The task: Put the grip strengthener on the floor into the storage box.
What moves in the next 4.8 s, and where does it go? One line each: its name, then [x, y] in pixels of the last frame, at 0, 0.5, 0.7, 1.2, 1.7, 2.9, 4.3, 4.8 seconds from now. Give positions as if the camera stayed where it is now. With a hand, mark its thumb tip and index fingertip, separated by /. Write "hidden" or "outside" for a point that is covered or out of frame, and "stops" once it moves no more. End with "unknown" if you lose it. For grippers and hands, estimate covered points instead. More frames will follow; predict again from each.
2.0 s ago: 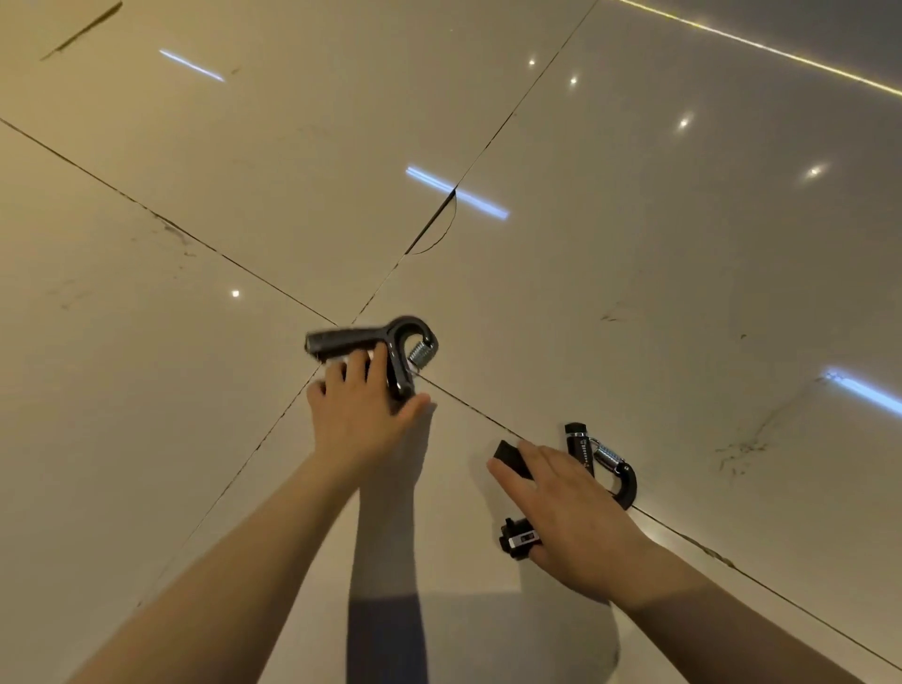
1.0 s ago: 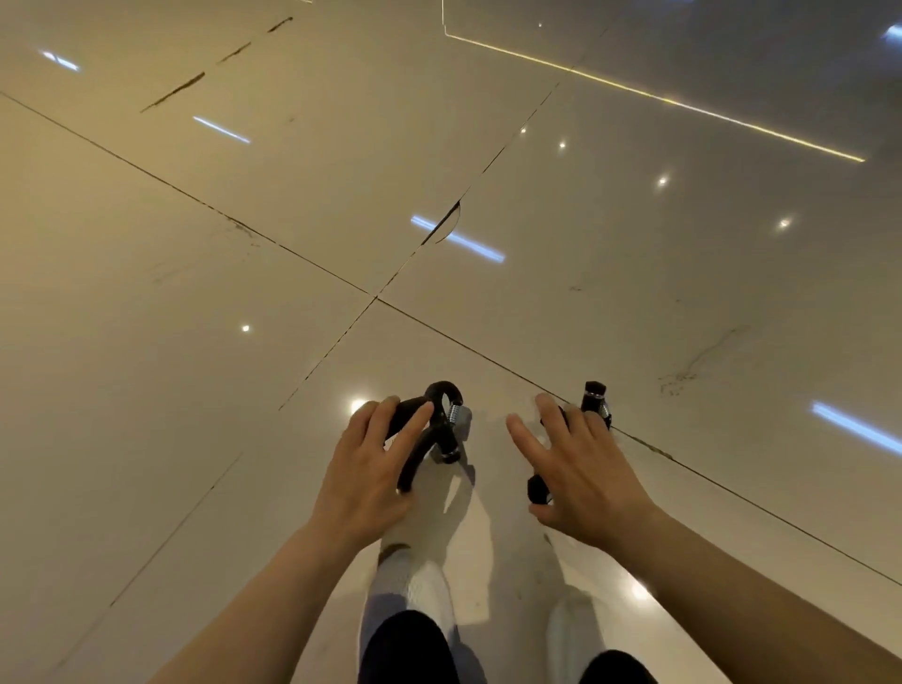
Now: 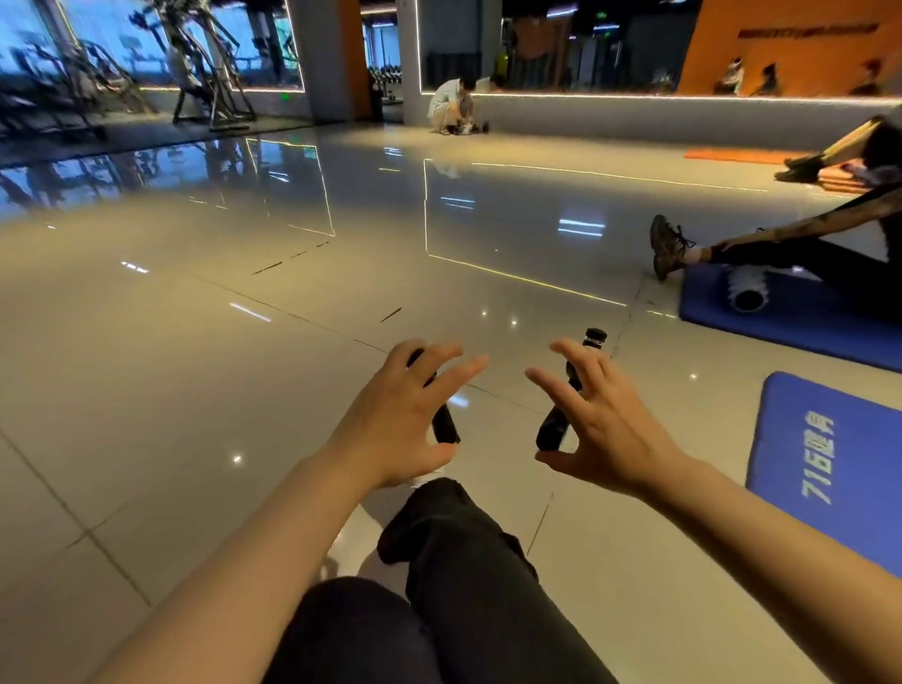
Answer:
gray grip strengthener: [434, 402] [660, 529] [786, 579] outside outside outside outside outside
dark grip strengthener: [569, 392] outside outside outside outside outside stops
left hand: [456, 443]/[484, 356] [715, 616]/[771, 510] [858, 681]/outside outside outside outside outside outside
right hand: [540, 471]/[530, 373] outside/[866, 589] outside outside outside outside outside outside

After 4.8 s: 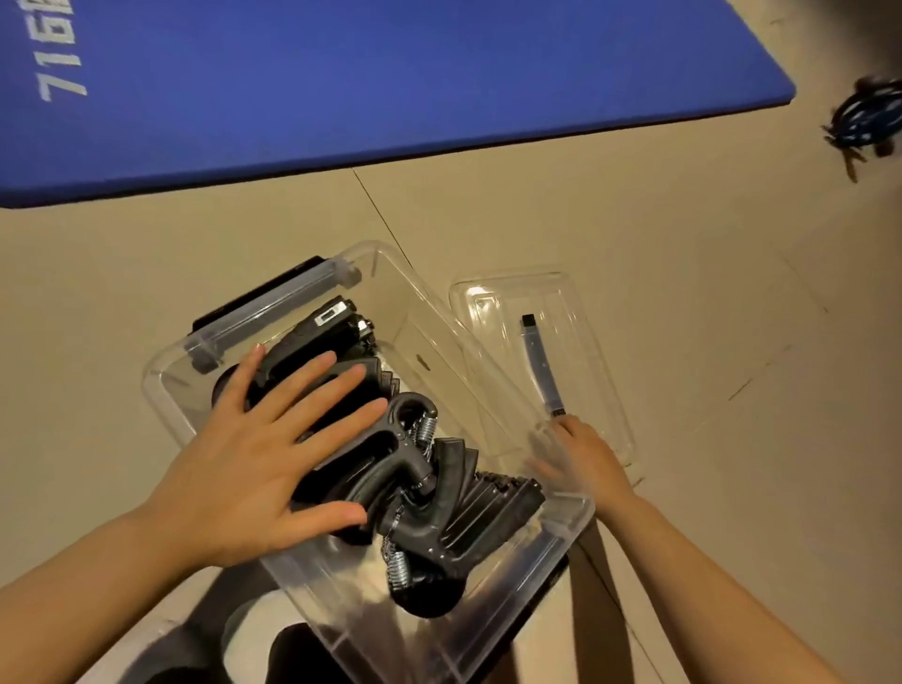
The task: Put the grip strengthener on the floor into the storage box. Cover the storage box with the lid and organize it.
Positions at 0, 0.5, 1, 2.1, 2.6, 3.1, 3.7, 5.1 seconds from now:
clear plastic lid with black handle: [541, 369] [548, 363] [547, 356] [676, 283] [337, 501] [397, 439] [364, 447] [400, 422]
clear plastic storage box: [378, 465] [378, 465] [378, 465] [378, 465] [378, 465] [378, 465] [378, 465] [395, 458]
left hand: [367, 506]/[376, 406] [308, 446]/[332, 361] [306, 447]/[330, 362] unknown
right hand: [531, 461]/[534, 432] [494, 448]/[522, 409] [506, 433]/[513, 399] unknown

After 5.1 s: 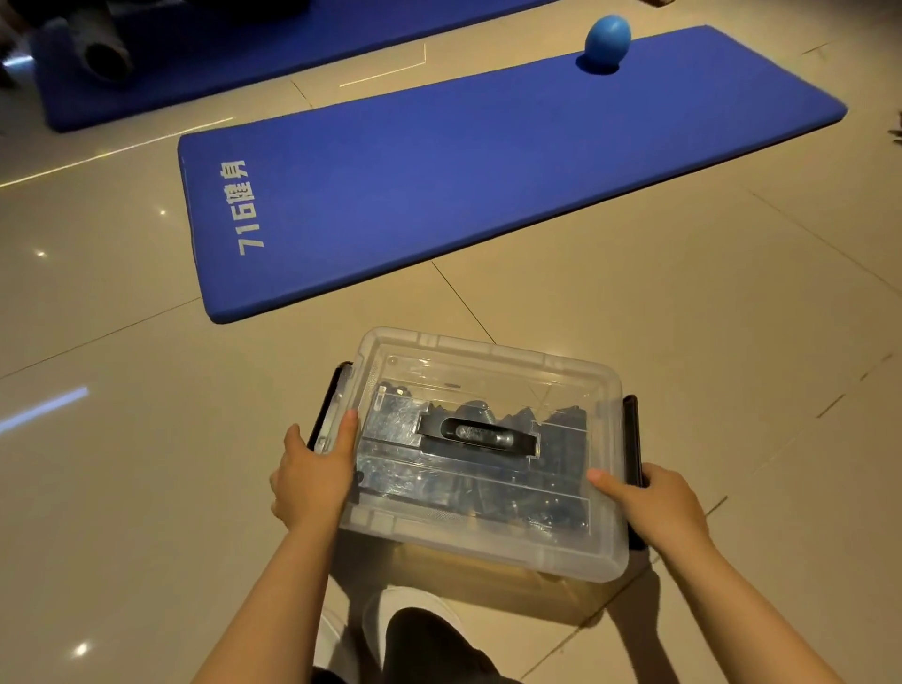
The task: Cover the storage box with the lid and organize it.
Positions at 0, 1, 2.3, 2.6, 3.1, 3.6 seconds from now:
clear plastic lid with black handle: [481, 440] [518, 431] outside outside outside outside
clear plastic storage box: [479, 468] [514, 459] outside outside outside outside
left hand: [349, 411]/[294, 420] [385, 403]/[361, 387] outside/[888, 621] outside outside outside
right hand: [588, 471]/[615, 485] [633, 463]/[662, 433] outside outside outside outside

